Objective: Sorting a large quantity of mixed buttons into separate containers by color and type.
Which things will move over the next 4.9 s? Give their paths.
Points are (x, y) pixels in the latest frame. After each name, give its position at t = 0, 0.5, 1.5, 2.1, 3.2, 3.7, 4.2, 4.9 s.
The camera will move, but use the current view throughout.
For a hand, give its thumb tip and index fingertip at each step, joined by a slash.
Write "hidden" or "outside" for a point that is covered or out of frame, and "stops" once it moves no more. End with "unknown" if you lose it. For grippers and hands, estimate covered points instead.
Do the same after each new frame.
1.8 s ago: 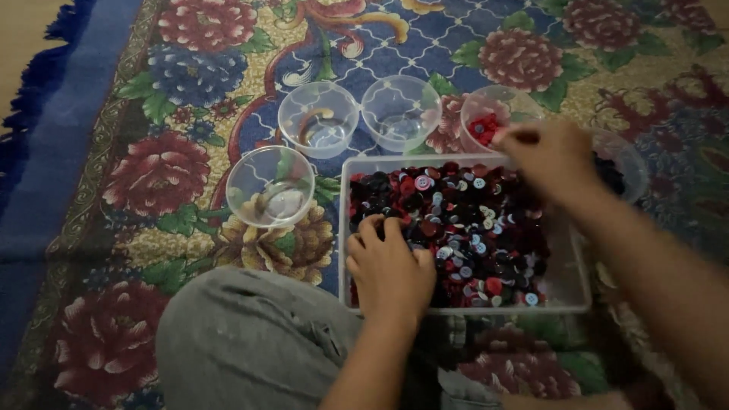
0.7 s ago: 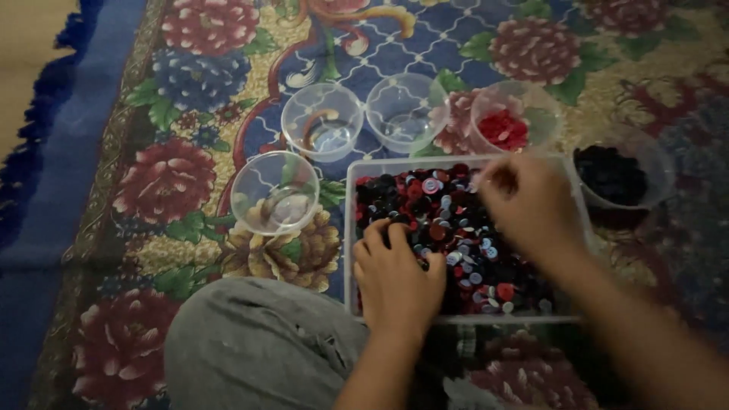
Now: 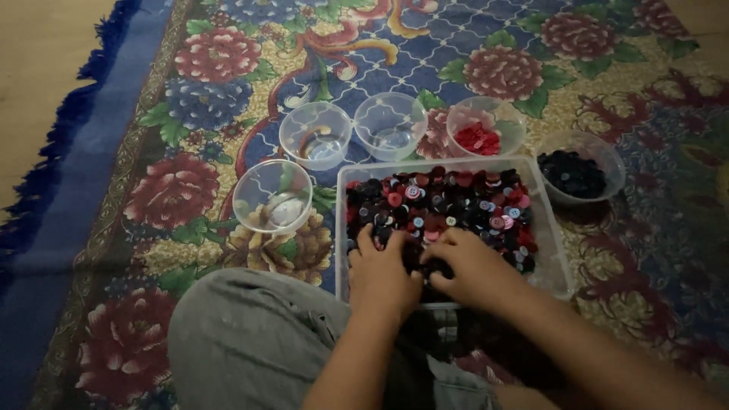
left hand: (416, 274)/(408, 246) (422, 268)/(393, 254) (421, 270)/(392, 253) (411, 243)/(396, 225) (415, 205)/(397, 203) (406, 258)/(383, 233) (457, 257)/(451, 253) (446, 248)/(458, 240)
right hand: (433, 278)/(426, 262) (472, 241)/(468, 233) (470, 236)/(475, 235) (493, 179)/(494, 181) (457, 243)/(431, 210) (502, 244)/(498, 235) (503, 267)/(490, 267) (479, 260)/(475, 252)

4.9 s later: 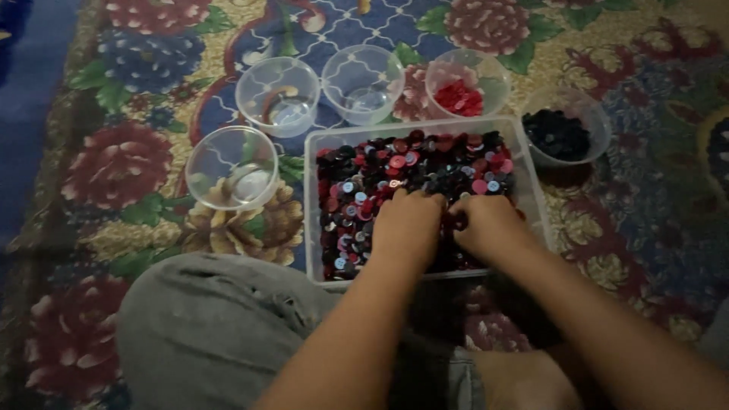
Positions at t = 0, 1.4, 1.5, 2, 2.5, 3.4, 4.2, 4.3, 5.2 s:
small red button: hidden (464, 120) (468, 98) hidden hidden hidden hidden hidden hidden
left hand: (424, 219)/(436, 211) (408, 193)/(407, 196) (408, 195)/(408, 196) (444, 142)/(438, 150) (418, 200)/(409, 182) (422, 260)/(364, 220) (419, 208)/(383, 183) (398, 212)/(364, 181) (392, 237)/(397, 221)
right hand: (458, 230)/(454, 222) (477, 120)/(476, 122) (479, 100)/(480, 97) (480, 175)/(470, 162) (466, 201)/(464, 186) (436, 241)/(460, 229) (490, 200)/(471, 194) (505, 206)/(478, 202) (457, 230)/(458, 213)

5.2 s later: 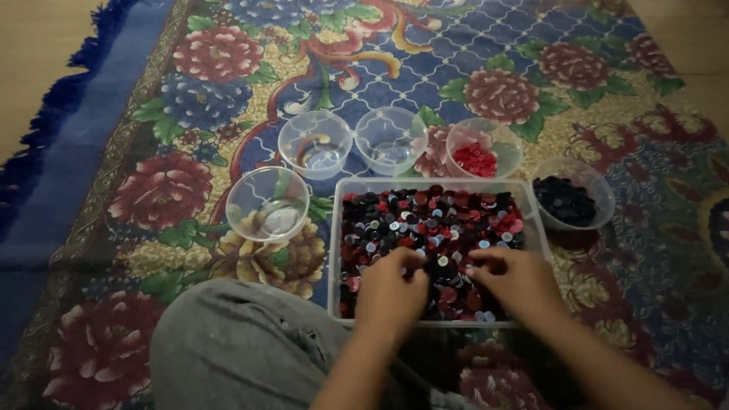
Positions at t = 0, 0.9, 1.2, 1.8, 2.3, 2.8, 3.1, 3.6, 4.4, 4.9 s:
small red button: hidden (471, 259) (467, 262) (499, 167) hidden hidden hidden hidden hidden hidden
left hand: (416, 277)/(420, 262) (454, 263)/(463, 257) (458, 263)/(455, 256) (452, 242)/(450, 245) (465, 175)/(459, 174) (408, 274)/(411, 258) (408, 268)/(400, 266) (410, 259)/(402, 259) (456, 275)/(448, 253) (393, 263)/(393, 245)
right hand: (474, 276)/(475, 260) (482, 269)/(475, 260) (477, 271)/(477, 263) (502, 172)/(513, 161) (491, 262)/(487, 241) (437, 282)/(438, 273) (459, 273)/(483, 292) (416, 266)/(403, 234) (457, 233)/(435, 211) (472, 264)/(461, 262)

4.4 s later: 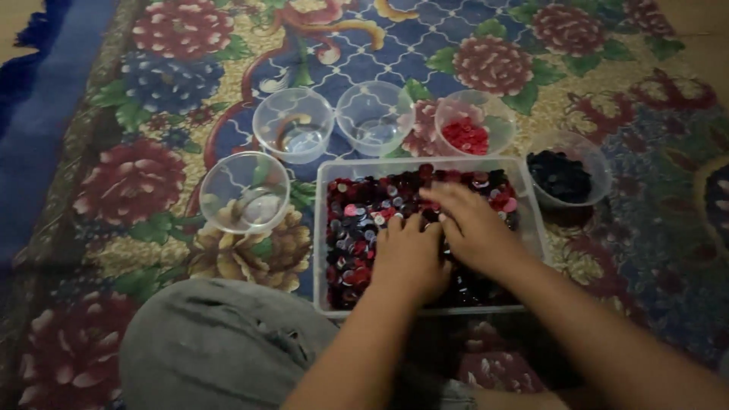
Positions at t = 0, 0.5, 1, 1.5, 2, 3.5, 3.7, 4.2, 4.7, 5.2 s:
small red button: hidden hidden hidden hidden hidden (446, 216) (449, 188) hidden hidden hidden
left hand: (444, 262)/(436, 238) (378, 251)/(378, 232) (408, 251)/(409, 237) (406, 250)/(405, 242) (419, 248)/(417, 242) (441, 221)/(438, 222) (429, 189)/(438, 201) (449, 195)/(453, 181) (403, 252)/(380, 239) (427, 290)/(384, 252)
right hand: (444, 217)/(421, 195) (461, 248)/(450, 246) (441, 232)/(438, 217) (440, 237)/(437, 224) (442, 237)/(444, 223) (491, 153)/(482, 145) (507, 154)/(499, 141) (484, 209)/(477, 195) (430, 268)/(426, 257) (446, 269)/(474, 242)

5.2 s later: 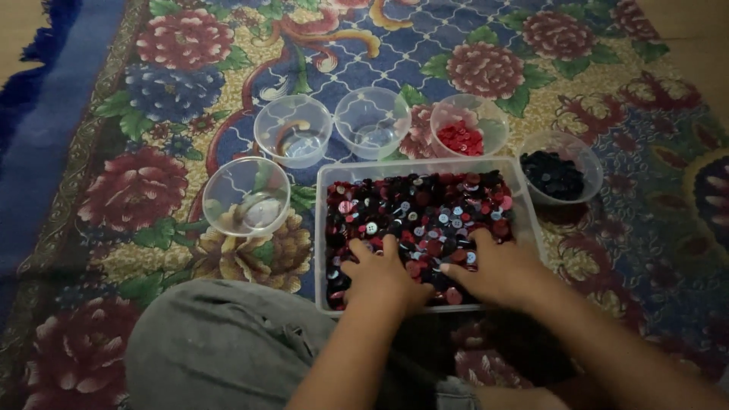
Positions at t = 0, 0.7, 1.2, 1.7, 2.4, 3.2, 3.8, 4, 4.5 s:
left hand: (431, 286)/(388, 251) (409, 217)/(391, 200) (399, 222)/(399, 215) (409, 204)/(412, 201) (403, 216)/(400, 215) (430, 193)/(439, 202) (428, 211)/(432, 209) (426, 206)/(426, 205) (425, 201)/(424, 203)
right hand: (449, 267)/(476, 241) (478, 200)/(471, 191) (474, 219)/(466, 207) (431, 199)/(437, 184) (470, 164)/(467, 160) (458, 216)/(456, 202) (469, 220)/(465, 207) (477, 214)/(468, 198) (482, 213)/(477, 197)

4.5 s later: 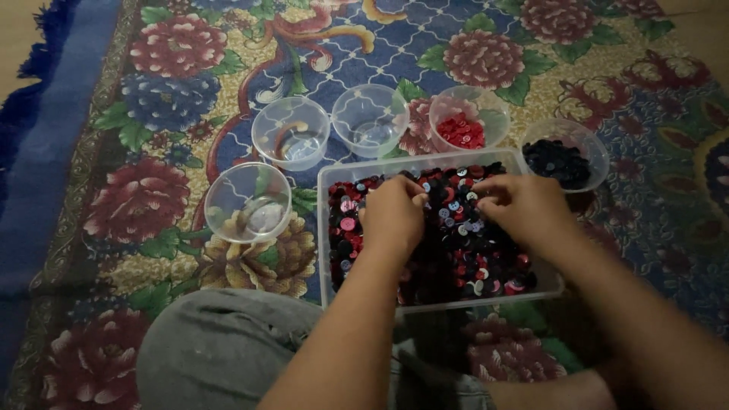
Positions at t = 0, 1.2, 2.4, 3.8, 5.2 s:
left hand: (423, 199)/(422, 200) (439, 214)/(437, 215) (462, 143)/(458, 145) (449, 239)/(381, 232) (435, 218)/(433, 209)
right hand: (483, 208)/(477, 191) (470, 223)/(464, 212) (493, 194)/(487, 181) (435, 252)/(437, 253) (465, 216)/(462, 206)

